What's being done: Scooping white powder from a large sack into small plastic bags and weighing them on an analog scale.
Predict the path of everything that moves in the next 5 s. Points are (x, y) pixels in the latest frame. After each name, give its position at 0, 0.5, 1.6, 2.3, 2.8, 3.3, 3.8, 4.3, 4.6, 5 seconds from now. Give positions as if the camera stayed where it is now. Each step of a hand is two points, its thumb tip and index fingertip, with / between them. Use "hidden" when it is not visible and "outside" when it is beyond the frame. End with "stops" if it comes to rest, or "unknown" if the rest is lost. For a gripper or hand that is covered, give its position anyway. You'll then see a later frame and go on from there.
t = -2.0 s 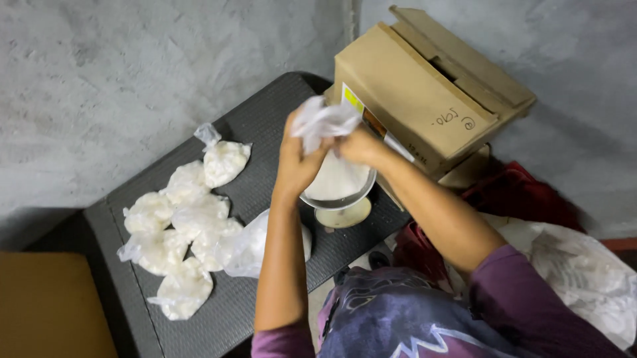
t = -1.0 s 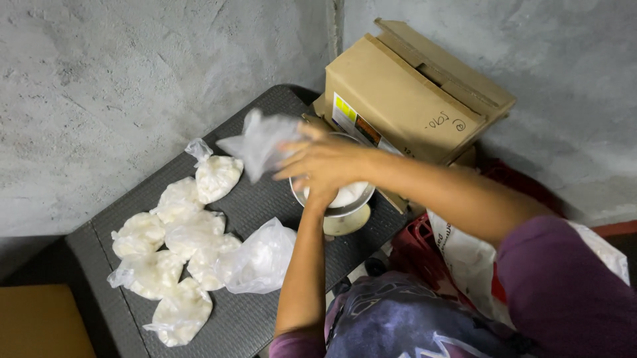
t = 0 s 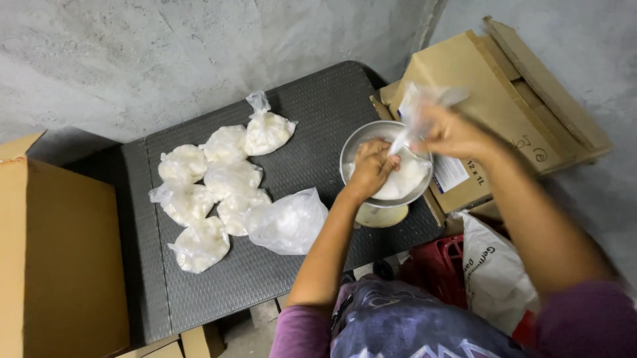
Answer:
knotted plastic bag of white powder: (403, 175) (384, 177) (391, 160) (380, 180) (374, 177) (378, 179) (393, 173) (321, 165) (288, 165) (289, 169)
left hand: (398, 160)/(395, 166) (390, 159)/(384, 151) (383, 155)/(390, 148) (389, 156)/(387, 139) (383, 156)/(376, 139) (388, 153)/(381, 135) (385, 149)/(386, 150) (269, 137)/(270, 138) (246, 144)/(247, 142) (247, 144)/(248, 142)
right hand: (415, 147)/(412, 115) (415, 183)/(413, 184) (379, 190)/(375, 187) (398, 161)/(401, 158) (398, 159)/(401, 154) (393, 156)/(394, 157) (391, 137)/(391, 139) (275, 121)/(275, 126) (246, 130)/(246, 133) (247, 135)/(248, 137)

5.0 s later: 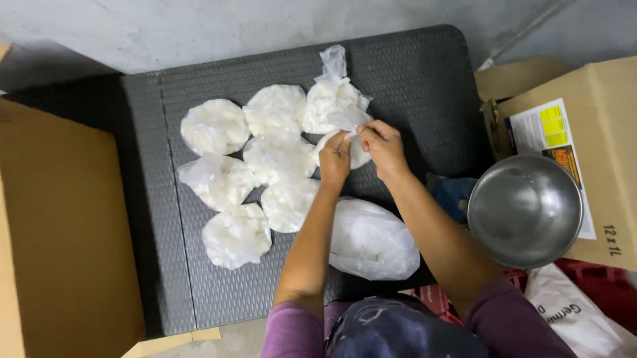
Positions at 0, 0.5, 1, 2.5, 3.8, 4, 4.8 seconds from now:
left hand: (350, 137)/(349, 132) (338, 149)/(330, 134) (353, 231)/(359, 223) (610, 338)/(602, 340) outside outside outside
right hand: (358, 130)/(358, 133) (368, 151)/(367, 131) (387, 258)/(384, 244) outside outside outside outside

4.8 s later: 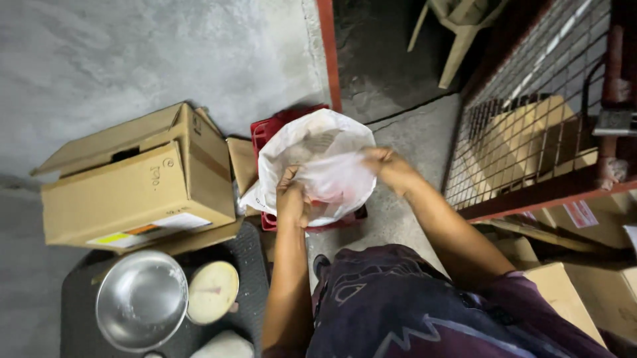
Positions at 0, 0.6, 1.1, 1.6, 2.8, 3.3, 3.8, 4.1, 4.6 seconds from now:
open clear plastic bag: (333, 179) (345, 184) (289, 212) (168, 282) (144, 342) (136, 332) (145, 334) stops
large white woven sack: (317, 159) (317, 159) (317, 159) (317, 159) (317, 159) (317, 159) (317, 159) (317, 159) (322, 193)
left hand: (301, 182)/(303, 167) (311, 204)/(306, 183) (257, 229)/(249, 218) (148, 333)/(131, 323) outside outside (182, 306)/(164, 293) (278, 228)/(254, 220) (280, 233)/(276, 244)
right hand: (361, 163)/(354, 159) (369, 163)/(361, 160) (318, 195)/(307, 191) (171, 277)/(148, 262) (140, 341)/outside (165, 347)/outside (247, 270)/(231, 275) (326, 188)/(326, 177) (358, 160)/(357, 152)

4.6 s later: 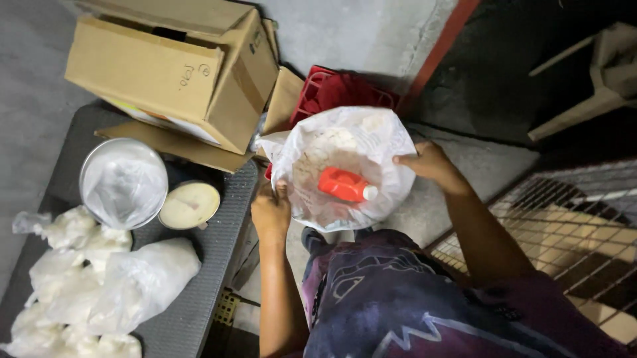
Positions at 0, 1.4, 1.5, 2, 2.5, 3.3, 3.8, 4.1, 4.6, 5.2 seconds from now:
red plastic scoop: (344, 185) (306, 199) (303, 200) (352, 169) (350, 165) (338, 179) (345, 166) (338, 164) (348, 180) (311, 169)
large white woven sack: (343, 167) (327, 153) (329, 156) (355, 147) (351, 165) (355, 169) (354, 167) (355, 164) (353, 162) (343, 172)
left hand: (285, 181)/(277, 188) (265, 203)/(264, 213) (264, 206)/(264, 213) (299, 186)/(299, 186) (287, 203)/(283, 207) (297, 206)/(287, 204) (296, 210)/(295, 211) (297, 207)/(295, 204) (292, 213)/(284, 212) (193, 240)/(180, 231)
right hand: (395, 161)/(399, 152) (292, 196)/(291, 192) (300, 192)/(294, 181) (357, 184)/(361, 171) (352, 179)/(356, 168) (354, 192)/(358, 175) (353, 164)/(354, 161) (347, 167)/(347, 163) (361, 191)/(376, 184) (330, 185)/(341, 175)

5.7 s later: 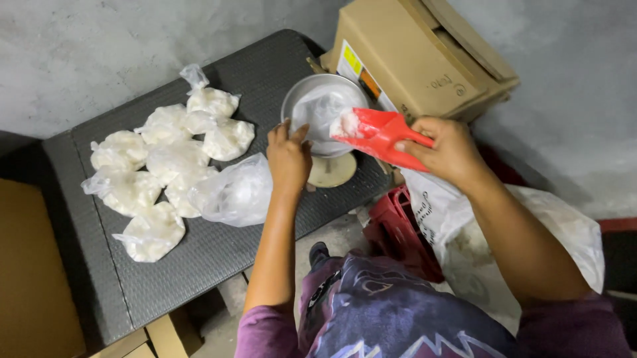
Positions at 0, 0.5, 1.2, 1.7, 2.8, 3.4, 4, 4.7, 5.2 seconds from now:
red plastic scoop: (380, 135) (347, 114) (335, 100) (385, 121) (578, 274) (507, 218) (532, 256) (498, 255) (497, 256)
left hand: (308, 145)/(305, 125) (309, 143)/(304, 126) (306, 137)/(302, 123) (313, 133)/(307, 114) (512, 250)/(516, 219) (492, 252)/(525, 222) (496, 263)/(504, 228) (493, 263)/(511, 232) (488, 264)/(506, 234)
right hand: (400, 145)/(409, 140) (356, 124)/(363, 114) (348, 109)/(348, 109) (403, 139)/(419, 132) (599, 306)/(611, 309) (498, 238)/(501, 236) (539, 270)/(537, 265) (501, 270)/(505, 261) (500, 269)/(505, 258)

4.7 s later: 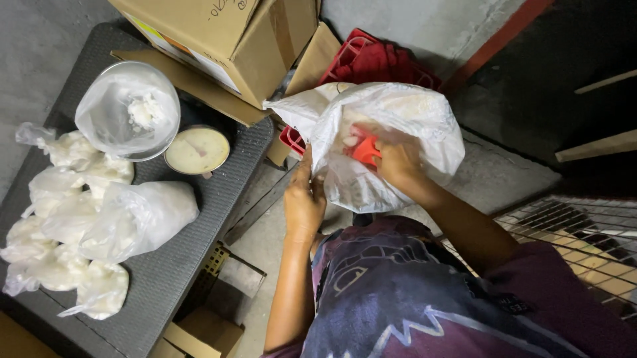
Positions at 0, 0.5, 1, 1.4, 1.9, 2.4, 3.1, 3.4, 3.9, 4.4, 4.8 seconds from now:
red plastic scoop: (366, 148) (364, 150) (365, 151) (377, 157) (326, 144) (147, 145) (58, 135) (86, 143) (142, 122) (270, 129) (375, 143)
left hand: (318, 179)/(307, 145) (317, 182)/(310, 147) (318, 178)/(310, 149) (302, 167)/(288, 143) (238, 160)/(218, 138) (112, 183)/(78, 168) (108, 176)/(79, 164) (97, 177)/(74, 166) (107, 180)/(72, 161) (234, 175)/(210, 152) (296, 176)/(278, 152)
right hand: (373, 161)/(376, 149) (370, 161)/(373, 147) (374, 163)/(377, 150) (400, 169)/(409, 158) (356, 156)/(374, 148) (170, 143)/(178, 131) (75, 140)/(79, 136) (106, 138)/(100, 136) (167, 130)/(179, 120) (299, 139)/(308, 138) (413, 155)/(425, 154)

